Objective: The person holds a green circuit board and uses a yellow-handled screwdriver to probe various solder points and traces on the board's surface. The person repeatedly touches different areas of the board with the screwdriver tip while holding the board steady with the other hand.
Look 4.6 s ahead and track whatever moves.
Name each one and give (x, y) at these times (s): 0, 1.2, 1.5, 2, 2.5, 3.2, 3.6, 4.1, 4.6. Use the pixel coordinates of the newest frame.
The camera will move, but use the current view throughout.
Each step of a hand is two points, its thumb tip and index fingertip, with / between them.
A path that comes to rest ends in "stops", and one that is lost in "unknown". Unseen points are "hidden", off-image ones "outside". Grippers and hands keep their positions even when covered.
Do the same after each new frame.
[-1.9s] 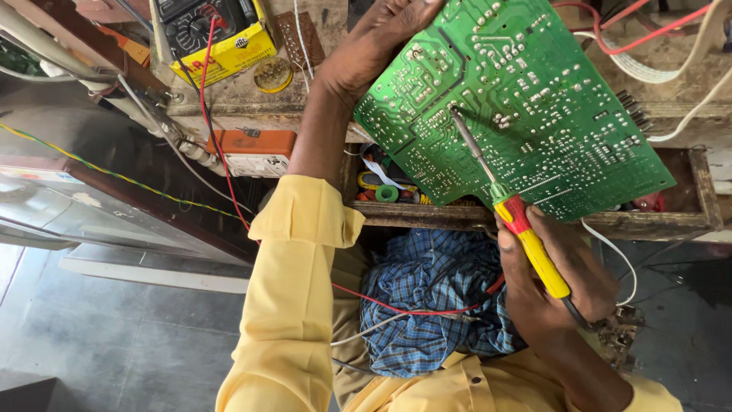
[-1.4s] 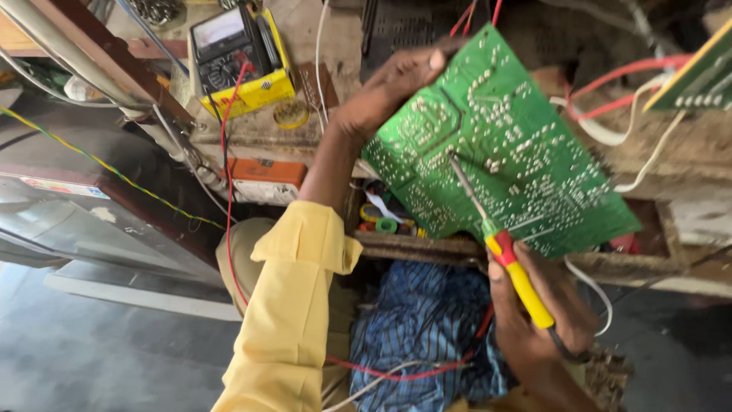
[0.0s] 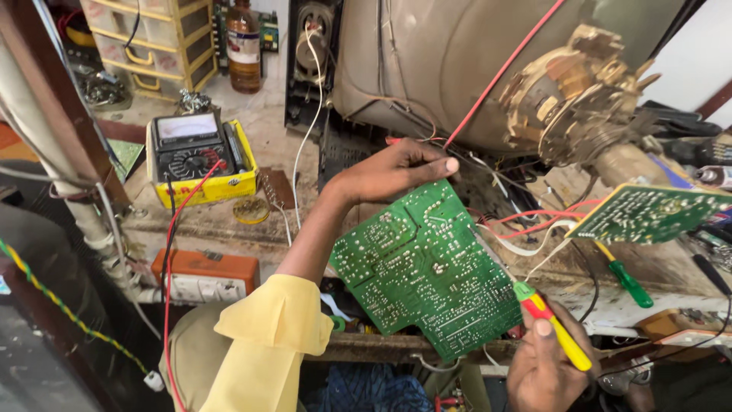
yellow-handled screwdriver-like soldering iron: (534, 306) (523, 283) stops
left hand: (451, 170)/(452, 180) (452, 180)/(452, 196) (452, 180)/(453, 195) (451, 180)/(449, 197) (445, 161)/(449, 198) (422, 133)/(444, 193) (434, 144)/(449, 191) stops
right hand: (546, 327)/(547, 307) (533, 302)/(537, 281) stops

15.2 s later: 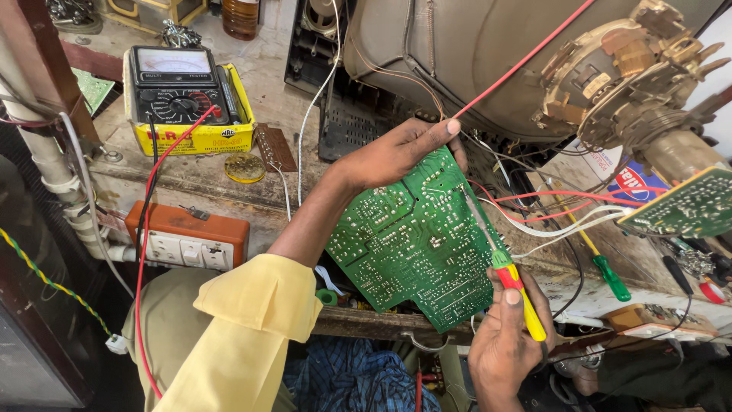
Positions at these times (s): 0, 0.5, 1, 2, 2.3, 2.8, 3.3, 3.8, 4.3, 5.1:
large green circuit board: (420, 240) (419, 238) (421, 238) (421, 237) (411, 238) (407, 241) (406, 237) (399, 233) stops
yellow-handled screwdriver-like soldering iron: (508, 275) (508, 273) (511, 273) (532, 270) (545, 293) (519, 296) (514, 291) (503, 289) (500, 293) (499, 294)
left hand: (455, 125)/(458, 172) (456, 124)/(459, 171) (456, 123)/(460, 171) (454, 128)/(461, 169) (446, 131)/(450, 169) (440, 137)/(443, 165) (430, 136)/(424, 163) (391, 156)/(411, 142) (383, 159)/(394, 155) (383, 162)/(392, 174)
right hand: (515, 295)/(519, 270) (514, 294)/(519, 269) (518, 294)/(521, 269) (538, 290)/(543, 266) (555, 313)/(551, 286) (534, 313)/(528, 289) (530, 305)/(526, 285) (516, 304)/(515, 284) (508, 308)/(510, 287) (506, 309)/(511, 282)

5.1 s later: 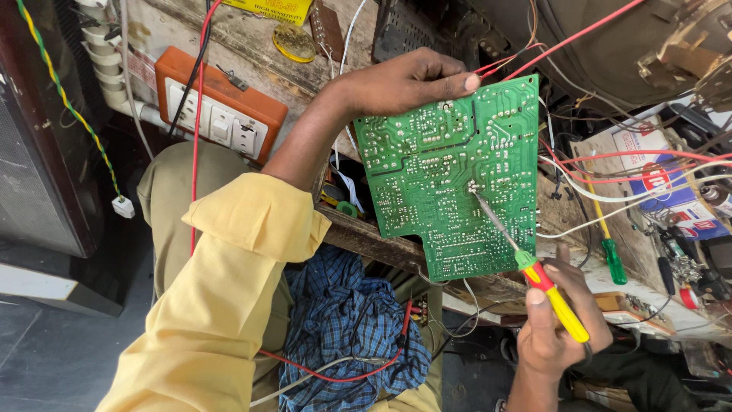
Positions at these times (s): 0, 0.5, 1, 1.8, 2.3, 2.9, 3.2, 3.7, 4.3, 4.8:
large green circuit board: (455, 179) (455, 178) (456, 178) (456, 178) (457, 178) (456, 179) (458, 181) (463, 184) (465, 188) (466, 192)
yellow-handled screwdriver-like soldering iron: (535, 274) (524, 279) (523, 278) (521, 278) (523, 279) (521, 282) (526, 285) (525, 289) (529, 293) (528, 297)
left hand: (472, 88)/(464, 111) (472, 89)/(470, 111) (473, 89)/(467, 113) (474, 88)/(474, 110) (474, 89)/(476, 109) (471, 92)/(465, 109) (477, 94)/(468, 115) (483, 97)/(468, 122) (484, 101)/(468, 126) (481, 104)/(461, 127)
right hand: (538, 290)/(553, 266) (523, 290)/(538, 274) (522, 291)/(537, 275) (520, 294)/(535, 275) (521, 292)/(536, 277) (522, 298)/(537, 276) (525, 297)/(543, 278) (525, 302)/(545, 284) (527, 305)/(545, 289) (528, 311)/(547, 293)

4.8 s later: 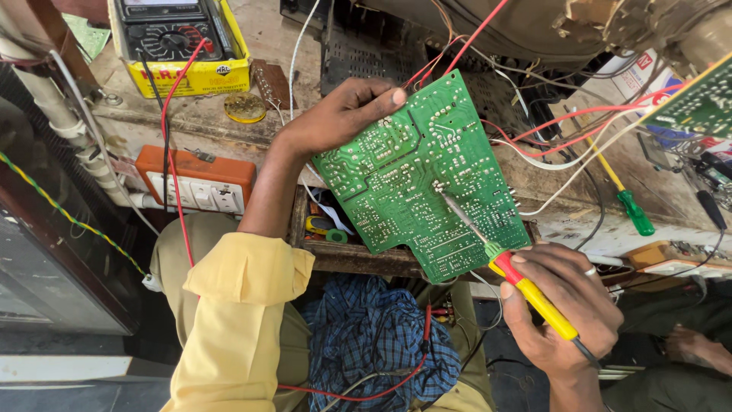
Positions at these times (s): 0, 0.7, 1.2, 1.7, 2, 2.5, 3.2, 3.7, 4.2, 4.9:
yellow-handled screwdriver-like soldering iron: (506, 264) (562, 271) (563, 258) stops
right hand: (511, 278)/(520, 256) (570, 288)/(581, 263) (583, 276)/(577, 254) (578, 268)/(573, 252) stops

